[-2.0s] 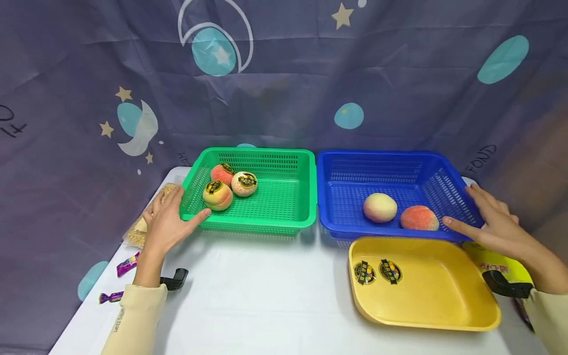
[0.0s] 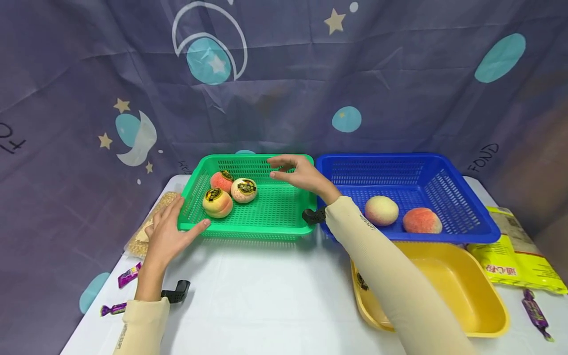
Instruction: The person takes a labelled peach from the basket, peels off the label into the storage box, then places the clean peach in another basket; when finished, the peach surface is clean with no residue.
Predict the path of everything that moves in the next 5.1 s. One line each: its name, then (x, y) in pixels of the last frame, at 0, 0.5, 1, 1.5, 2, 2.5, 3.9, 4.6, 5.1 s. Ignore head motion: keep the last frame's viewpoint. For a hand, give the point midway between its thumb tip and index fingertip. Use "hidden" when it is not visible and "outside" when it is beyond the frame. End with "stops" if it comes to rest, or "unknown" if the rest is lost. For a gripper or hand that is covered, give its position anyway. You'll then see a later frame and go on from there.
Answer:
pale cream peach: (244, 190) (244, 190) (244, 190) (243, 192) (244, 194) (245, 196) (285, 202) (304, 262) (309, 275)
round black and gold label: (248, 186) (248, 186) (248, 186) (242, 190) (241, 192) (241, 194) (288, 200) (308, 261) (308, 275)
right hand: (276, 169) (257, 174) (248, 181) (249, 190) (249, 195) (247, 195) (291, 202) (310, 263) (314, 278)

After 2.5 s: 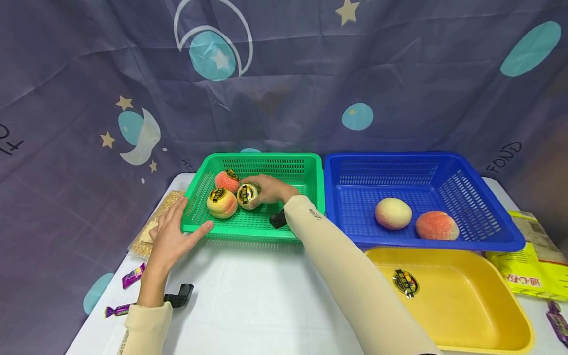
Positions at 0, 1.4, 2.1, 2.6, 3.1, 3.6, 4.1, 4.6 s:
pale cream peach: (249, 196) (291, 206) (311, 269) (315, 282) stops
round black and gold label: (246, 194) (294, 204) (315, 269) (315, 283) (318, 278) (318, 282) (324, 285) (353, 279)
left hand: (204, 210) (210, 211) (270, 266) (299, 276) (316, 277) (324, 283) stops
right hand: (252, 195) (297, 205) (317, 270) (321, 284) (324, 280) (325, 284) (333, 279) (358, 268)

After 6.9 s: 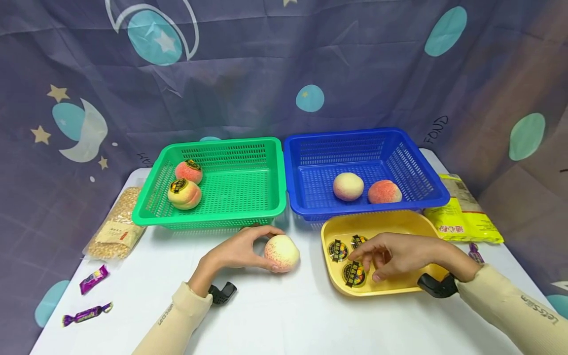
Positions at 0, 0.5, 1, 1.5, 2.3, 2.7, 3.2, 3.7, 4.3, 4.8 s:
pale cream peach: (281, 253) (282, 253) (281, 255) (280, 255) (309, 149) (339, 128) (357, 141) (351, 151) (346, 163) (343, 166)
left hand: (289, 254) (288, 254) (289, 254) (286, 253) (317, 146) (346, 124) (366, 137) (360, 149) (356, 160) (357, 159)
right hand: (370, 273) (374, 274) (378, 260) (424, 186) (431, 183) stops

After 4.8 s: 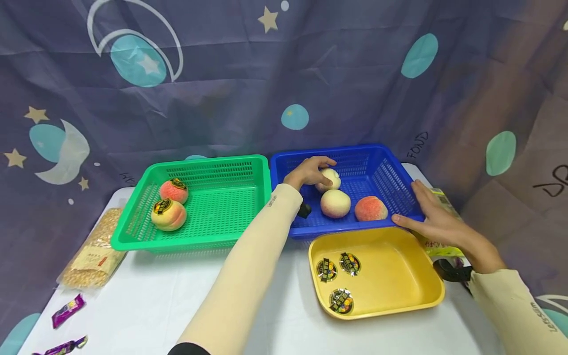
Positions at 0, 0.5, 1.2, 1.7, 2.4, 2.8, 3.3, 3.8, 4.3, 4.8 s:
left hand: (343, 173) (337, 165) (179, 192) (147, 220) stops
right hand: (414, 199) (415, 199) (410, 184) (330, 186) (249, 188) (221, 190) (209, 183) (198, 195) (175, 206) (171, 210)

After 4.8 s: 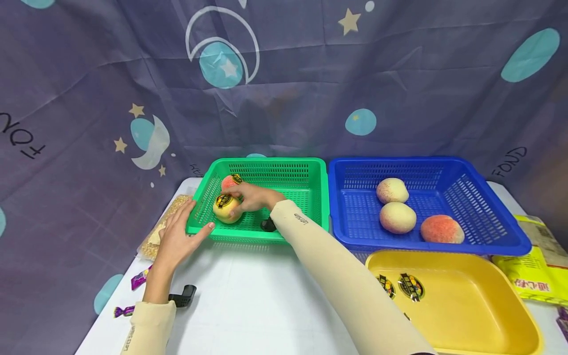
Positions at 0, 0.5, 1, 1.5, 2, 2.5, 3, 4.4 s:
yellow peach: (227, 208) (231, 209) (233, 209) (237, 204) (254, 185) (295, 240) (315, 284) (317, 284)
round black and gold label: (223, 201) (230, 203) (232, 203) (235, 198) (255, 178) (298, 232) (314, 277) (323, 277)
left hand: (210, 212) (210, 211) (210, 211) (210, 212) (210, 211) (226, 214) (299, 275) (327, 285)
right hand: (232, 204) (237, 207) (236, 207) (240, 203) (260, 185) (301, 240) (319, 286) (330, 274)

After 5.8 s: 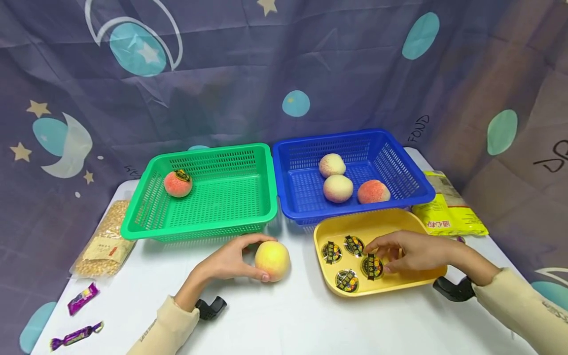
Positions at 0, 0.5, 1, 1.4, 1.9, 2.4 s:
yellow peach: (272, 260) (271, 266) (296, 183) (311, 173) (310, 180) (311, 178)
left hand: (280, 261) (279, 263) (305, 182) (322, 173) (323, 178) (323, 167)
right hand: (381, 264) (394, 246) (411, 177) (411, 179) unknown

